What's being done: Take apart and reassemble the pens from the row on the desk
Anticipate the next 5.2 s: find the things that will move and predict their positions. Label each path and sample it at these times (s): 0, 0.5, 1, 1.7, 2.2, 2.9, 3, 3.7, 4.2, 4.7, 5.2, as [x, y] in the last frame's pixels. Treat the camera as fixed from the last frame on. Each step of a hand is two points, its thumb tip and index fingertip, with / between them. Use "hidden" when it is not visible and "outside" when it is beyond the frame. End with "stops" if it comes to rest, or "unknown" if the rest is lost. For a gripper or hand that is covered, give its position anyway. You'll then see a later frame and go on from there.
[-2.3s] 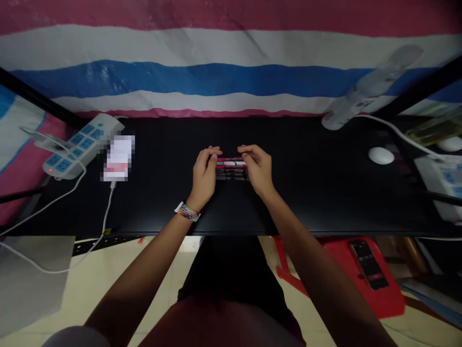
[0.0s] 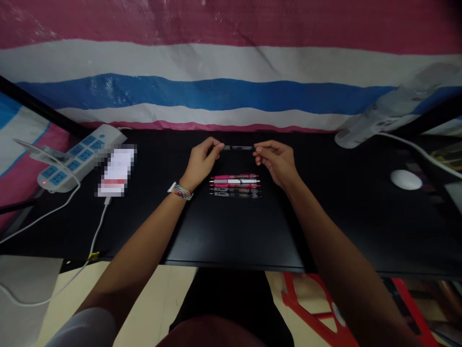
black gel pen with gray grip: [239, 147] [242, 149] [241, 151] [238, 149] [243, 142] [240, 146] [241, 147] [250, 139] [252, 139] stops
left hand: [226, 141]/[220, 151] [230, 151]/[234, 146] [231, 152]/[232, 150] [227, 141]/[223, 153] [229, 149]/[227, 138] [223, 136]/[217, 155] [230, 145]/[219, 145] [218, 138]/[212, 136] [213, 140]/[210, 135] stops
right hand: [252, 147]/[255, 147] [252, 149]/[255, 148] [251, 149]/[255, 150] [251, 147]/[256, 145] [257, 143]/[261, 140] [254, 145]/[259, 142] [254, 145]/[259, 142] [263, 141]/[266, 138] [264, 140]/[268, 137] stops

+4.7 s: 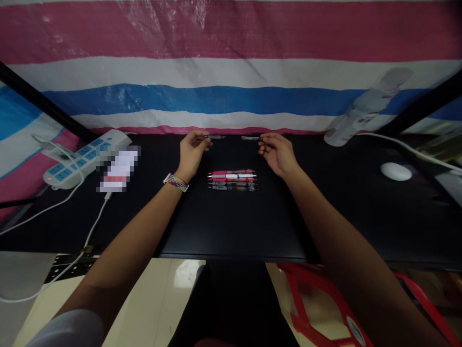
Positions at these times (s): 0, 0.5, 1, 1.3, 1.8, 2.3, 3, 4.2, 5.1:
black gel pen with gray grip: [248, 138] [250, 137] [239, 144] [237, 146] [236, 144] [241, 141] [241, 139] [239, 139] [237, 139]
left hand: [210, 140]/[207, 134] [209, 140]/[206, 134] [219, 138]/[215, 150] [222, 146]/[220, 137] [222, 142]/[224, 141] [225, 147]/[223, 140] stops
right hand: [261, 139]/[263, 137] [262, 139]/[264, 136] [250, 144]/[251, 142] [250, 145]/[251, 142] [248, 145]/[250, 142] [259, 136]/[248, 135] [255, 142]/[254, 130] [253, 134]/[254, 131] [250, 137]/[251, 132]

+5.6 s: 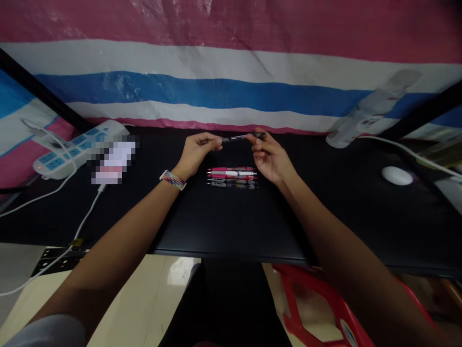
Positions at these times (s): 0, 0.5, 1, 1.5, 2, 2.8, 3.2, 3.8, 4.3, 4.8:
black gel pen with gray grip: [238, 138] [239, 146] [236, 166] stops
black gel pen with gray grip: [232, 186] [232, 186] [232, 186] [232, 186] [232, 186] [232, 186] [232, 186] [233, 183] [236, 137] [236, 142]
left hand: [225, 139]/[222, 141] [228, 145]/[225, 148] [230, 163]/[228, 165] [227, 157]/[228, 161] [222, 151]/[226, 155] [220, 152]/[225, 160] [219, 151]/[224, 160] [231, 148]/[229, 165] [227, 138]/[227, 137] [222, 143]/[223, 141]
right hand: [253, 138]/[257, 130] [247, 143]/[250, 147] [245, 165]/[242, 165] [247, 161]/[244, 160] [251, 155]/[247, 153] [245, 160]/[239, 161] [234, 187]/[227, 191] [234, 185]/[229, 187] [243, 126]/[246, 137] [244, 140]/[246, 141]

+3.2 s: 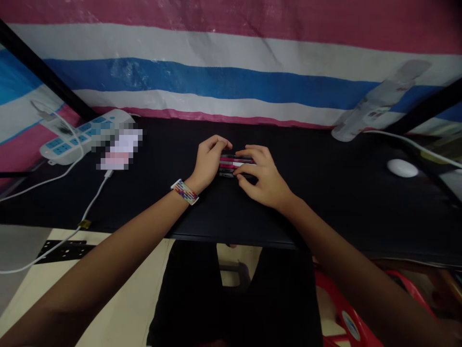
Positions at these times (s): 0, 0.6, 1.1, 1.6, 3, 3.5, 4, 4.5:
black gel pen with gray grip: [232, 175] [239, 171] [242, 127] [241, 133] [240, 134] [242, 131] stops
left hand: [225, 140]/[230, 148] [239, 134]/[236, 152] [234, 127]/[233, 126] [227, 134]/[229, 131] [230, 135]/[228, 137] [232, 129]/[224, 137] [230, 124]/[222, 133] [230, 126]/[220, 128]
right hand: [239, 175]/[233, 180] [240, 173]/[235, 175] [250, 114]/[252, 127] [250, 131]/[251, 132] [247, 131]/[254, 133] [252, 129]/[256, 130] [251, 126]/[257, 130] [254, 128]/[258, 128]

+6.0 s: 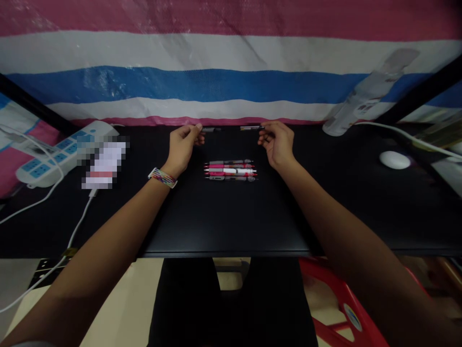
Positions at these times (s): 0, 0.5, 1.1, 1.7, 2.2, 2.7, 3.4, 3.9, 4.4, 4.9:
black gel pen with gray grip: [248, 128] [251, 130] [232, 135] [229, 135] [229, 136] [230, 137] [231, 132] [233, 131] stops
left hand: [204, 120]/[201, 134] [205, 118]/[201, 138] [218, 133]/[210, 141] [217, 143]/[215, 130] [218, 144]/[216, 132] [215, 142]/[214, 138] [215, 139]/[214, 133] [218, 136]/[217, 131] stops
right hand: [263, 124]/[263, 126] [266, 125]/[265, 126] [246, 132]/[248, 132] [246, 133]/[247, 132] [246, 133]/[248, 132] [247, 135]/[248, 134] [253, 127]/[244, 124] [256, 125]/[251, 121] [259, 124]/[256, 123] [260, 123]/[255, 121]

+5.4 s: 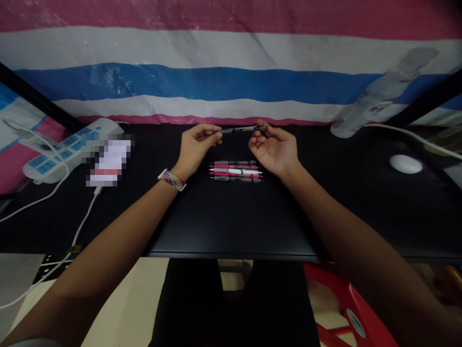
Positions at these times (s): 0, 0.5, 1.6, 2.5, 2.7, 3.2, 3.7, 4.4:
black gel pen with gray grip: [240, 129] [240, 128] [240, 127] [238, 127] [239, 126] [237, 127] [236, 126] [239, 140]
left hand: [224, 134]/[221, 131] [224, 133]/[220, 131] [225, 132]/[219, 132] [221, 131]/[217, 131] [221, 132]/[218, 131] [219, 131]/[215, 130] [217, 131]/[213, 130] [229, 143]/[225, 143]
right hand: [265, 122]/[260, 119] [268, 121]/[260, 118] [266, 116]/[257, 118] [258, 124]/[257, 115] [263, 119]/[256, 114] [261, 118]/[258, 120] [265, 114]/[253, 119] [250, 130]/[250, 135]

